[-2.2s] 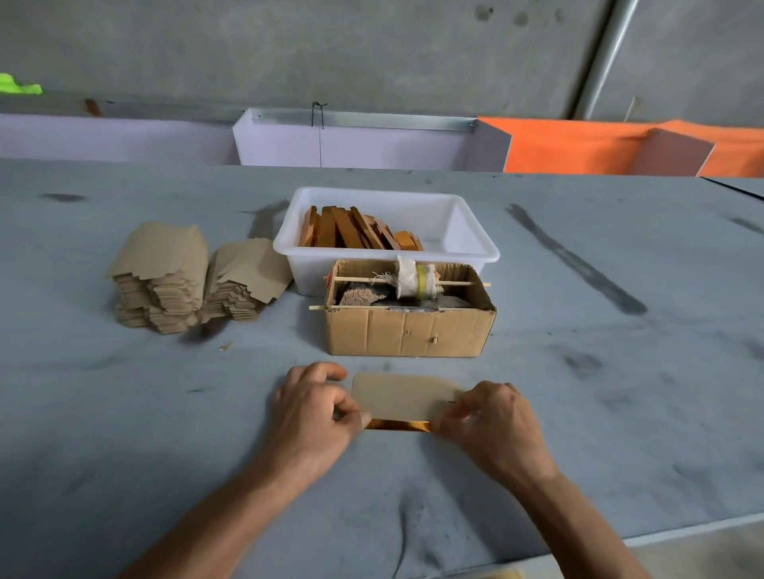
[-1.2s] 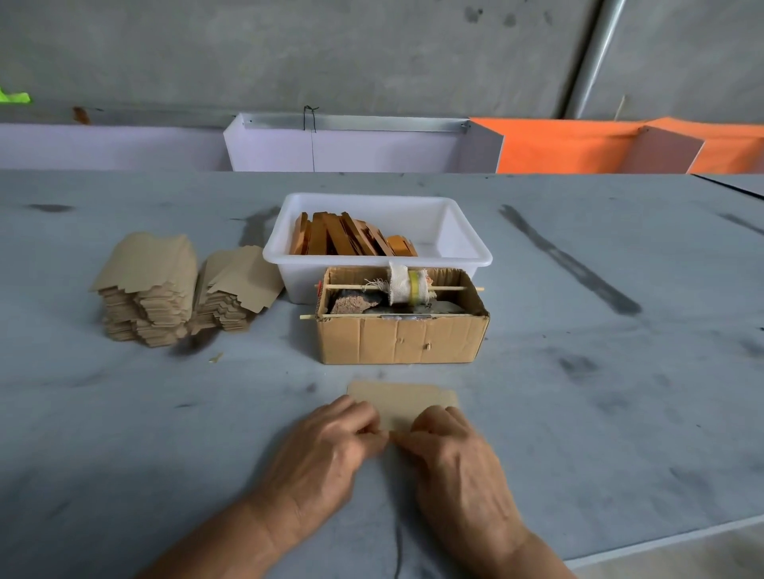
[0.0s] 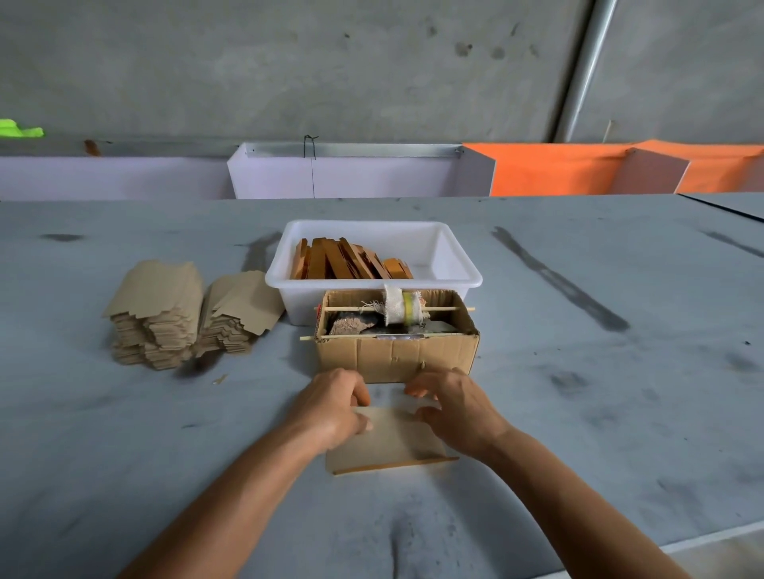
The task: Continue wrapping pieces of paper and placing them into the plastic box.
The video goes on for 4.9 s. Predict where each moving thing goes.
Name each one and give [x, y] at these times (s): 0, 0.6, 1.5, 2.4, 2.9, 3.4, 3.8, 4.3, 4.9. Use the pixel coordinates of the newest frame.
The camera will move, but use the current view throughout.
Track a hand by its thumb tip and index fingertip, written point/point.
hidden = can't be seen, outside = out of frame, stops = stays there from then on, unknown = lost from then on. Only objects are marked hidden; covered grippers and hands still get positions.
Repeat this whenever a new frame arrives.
gold foil paper blank with brown back: [392, 438] [382, 442] [388, 441] [384, 444] [389, 444] [391, 448] [385, 408] [405, 415] [407, 379]
left hand: [376, 418]/[371, 398] [363, 405]/[368, 404] [359, 446]/[363, 448] [319, 455]/[354, 451] [361, 410]/[367, 409] [343, 407]/[369, 406] [341, 393]/[343, 393] [366, 396]/[364, 401] [385, 413]/[383, 392]
right hand: [420, 403]/[401, 384] [408, 401]/[394, 405] [419, 446]/[419, 452] [442, 435]/[416, 443] [438, 423]/[409, 417] [441, 425]/[417, 415] [437, 422]/[454, 377] [425, 422]/[425, 423] [437, 408]/[438, 386]

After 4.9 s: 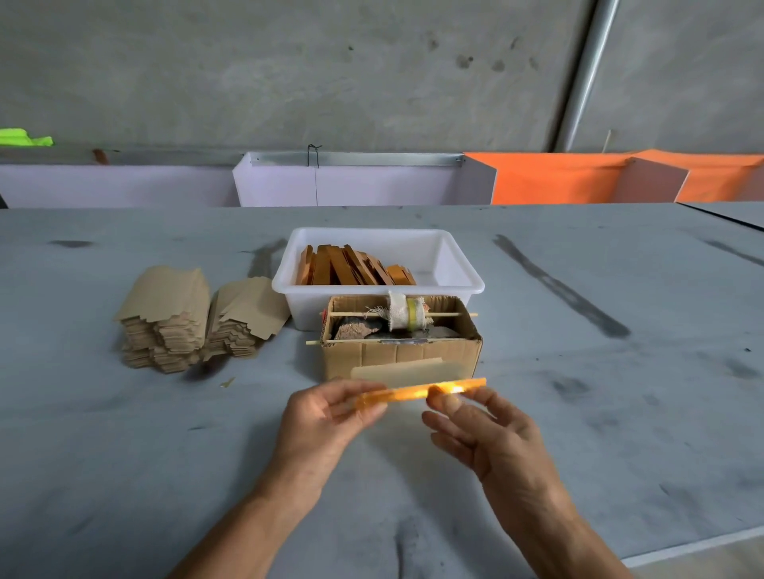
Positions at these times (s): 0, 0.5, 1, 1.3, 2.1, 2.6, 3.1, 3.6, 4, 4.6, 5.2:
gold foil paper blank with brown back: [412, 382] [410, 371] [414, 373] [412, 377] [415, 372] [411, 372] [408, 374] [417, 369] [423, 367] [422, 409] [417, 415]
left hand: [390, 416]/[389, 395] [373, 375]/[379, 387] [382, 377]/[386, 381] [376, 374]/[379, 384] [386, 381]/[380, 395] [384, 385]/[377, 388] [388, 387]/[382, 371] [396, 378]/[369, 347] [384, 375]/[379, 360] [417, 409]/[426, 422] [414, 422]/[410, 406]
right hand: [442, 410]/[443, 389] [450, 388]/[438, 391] [454, 382]/[443, 392] [455, 383]/[445, 395] [445, 390]/[443, 394] [454, 390]/[443, 397] [446, 390]/[451, 388] [414, 390]/[418, 381] [431, 385]/[438, 389] [427, 420]/[418, 405] [420, 419]/[406, 393]

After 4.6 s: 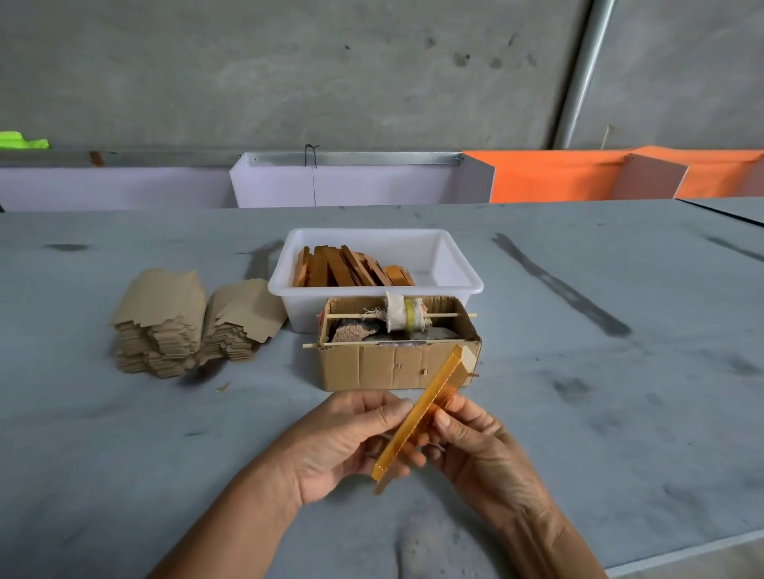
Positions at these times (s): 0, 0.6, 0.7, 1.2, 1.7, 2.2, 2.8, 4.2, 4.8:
gold foil paper blank with brown back: [420, 413] [415, 419] [413, 419] [405, 401] [405, 403] [412, 400] [393, 376] [375, 364] [369, 367]
left hand: [415, 413]/[424, 427] [412, 427]/[408, 410] [412, 427]/[407, 407] [405, 426]/[391, 405] [394, 418]/[391, 379] [391, 427]/[382, 389] [390, 387]/[386, 390] [371, 374]/[367, 375] [364, 375]/[362, 377]
right hand: [425, 425]/[417, 409] [419, 424]/[404, 397] [419, 426]/[403, 398] [412, 423]/[398, 410] [409, 413]/[408, 424] [419, 407]/[436, 424] [409, 388]/[412, 389] [425, 307]/[423, 309] [415, 329]/[423, 315]

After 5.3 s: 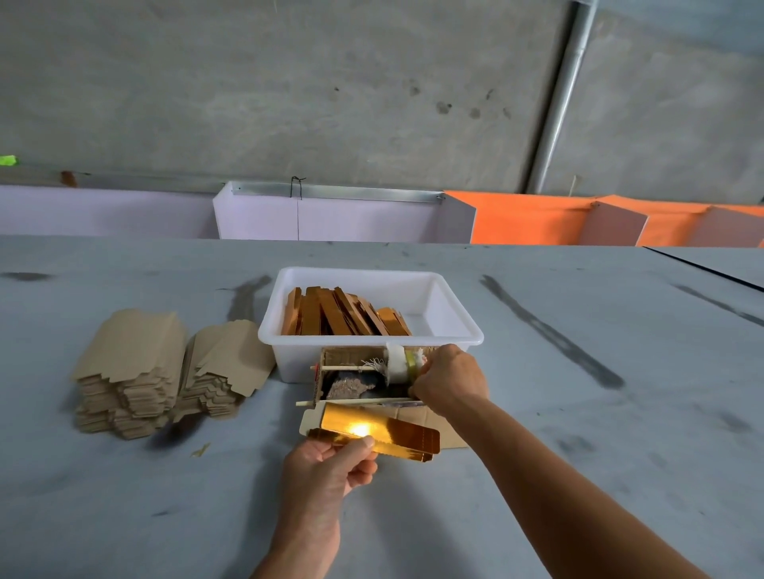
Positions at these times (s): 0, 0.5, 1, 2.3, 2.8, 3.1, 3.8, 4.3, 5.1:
gold foil paper blank with brown back: [374, 431] [378, 424] [380, 425] [364, 437] [365, 450] [361, 455] [361, 457] [355, 483] [365, 454]
left hand: [368, 440]/[363, 441] [374, 430]/[369, 428] [375, 433]/[370, 431] [364, 446]/[361, 446] [371, 459]/[372, 448] [375, 460]/[376, 451] [372, 465]/[377, 459] [377, 470]/[366, 475] [365, 433]/[350, 442]
right hand: [417, 381]/[428, 362] [412, 364]/[425, 352] [407, 366]/[419, 353] [424, 439]/[414, 425] [392, 476]/[385, 457] [386, 473]/[379, 455] [378, 480]/[373, 455] [369, 506]/[371, 483] [370, 481]/[406, 470]

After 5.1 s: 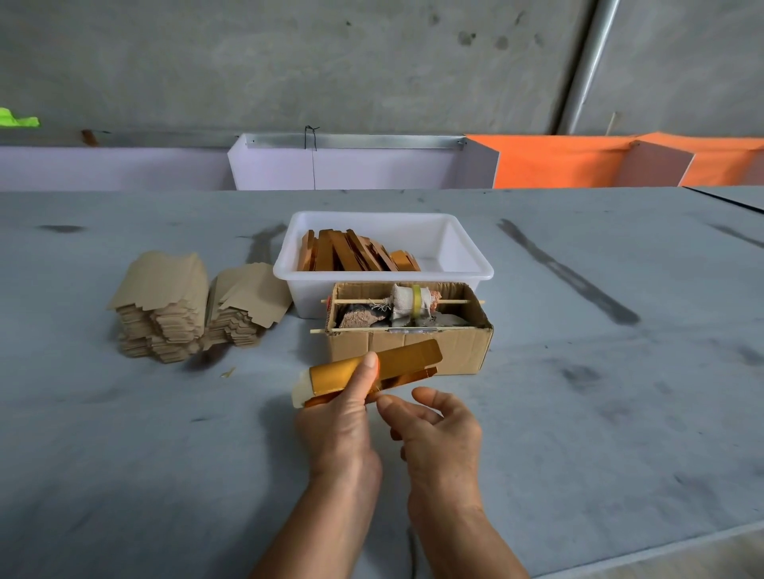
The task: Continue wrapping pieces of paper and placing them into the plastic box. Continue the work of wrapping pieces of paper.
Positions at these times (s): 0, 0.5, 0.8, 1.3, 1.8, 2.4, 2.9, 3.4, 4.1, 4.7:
gold foil paper blank with brown back: [372, 372] [376, 375] [387, 382] [394, 382] [407, 383] [402, 373] [392, 258] [406, 241] hidden hidden
left hand: [372, 353]/[359, 363] [378, 352]/[360, 361] [393, 361]/[372, 363] [404, 366]/[388, 370] [398, 388]/[389, 387] [372, 373]/[361, 374] [358, 275]/[359, 277] [378, 249]/[383, 258] [281, 287]/[295, 267] [202, 333]/[209, 307]
right hand: [376, 392]/[410, 384] [381, 395]/[400, 390] [387, 398]/[393, 399] [395, 390]/[397, 391] [402, 384]/[419, 390] [414, 357]/[424, 363] [384, 277]/[383, 277] [421, 242]/[413, 243] [309, 244]/[299, 251] [244, 319]/[249, 318]

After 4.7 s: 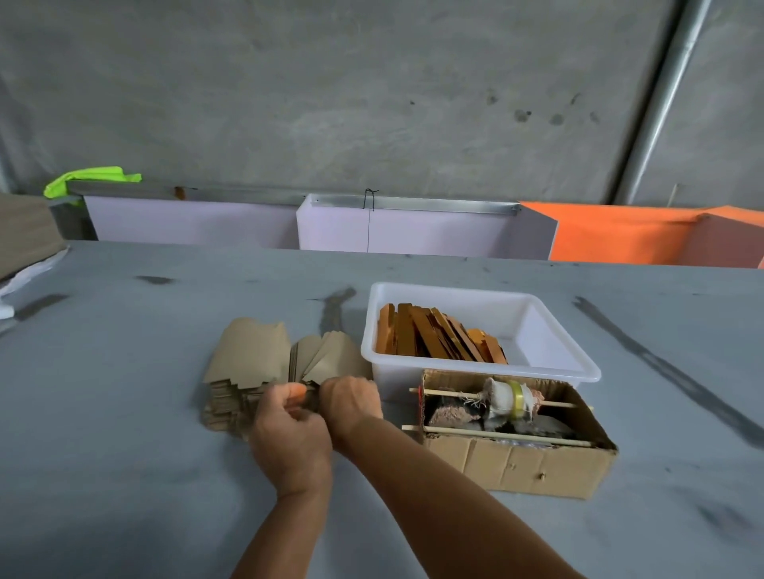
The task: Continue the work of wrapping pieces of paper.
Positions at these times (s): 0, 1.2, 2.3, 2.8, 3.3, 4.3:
gold foil paper blank with brown back: [331, 362] [418, 392] [514, 543] [508, 544] [516, 577] [504, 570]
left hand: [292, 419]/[300, 389] [368, 370]/[348, 358] outside outside outside [470, 576]/outside
right hand: [326, 399]/[330, 397] [447, 392]/[443, 388] outside outside/[556, 576] outside outside

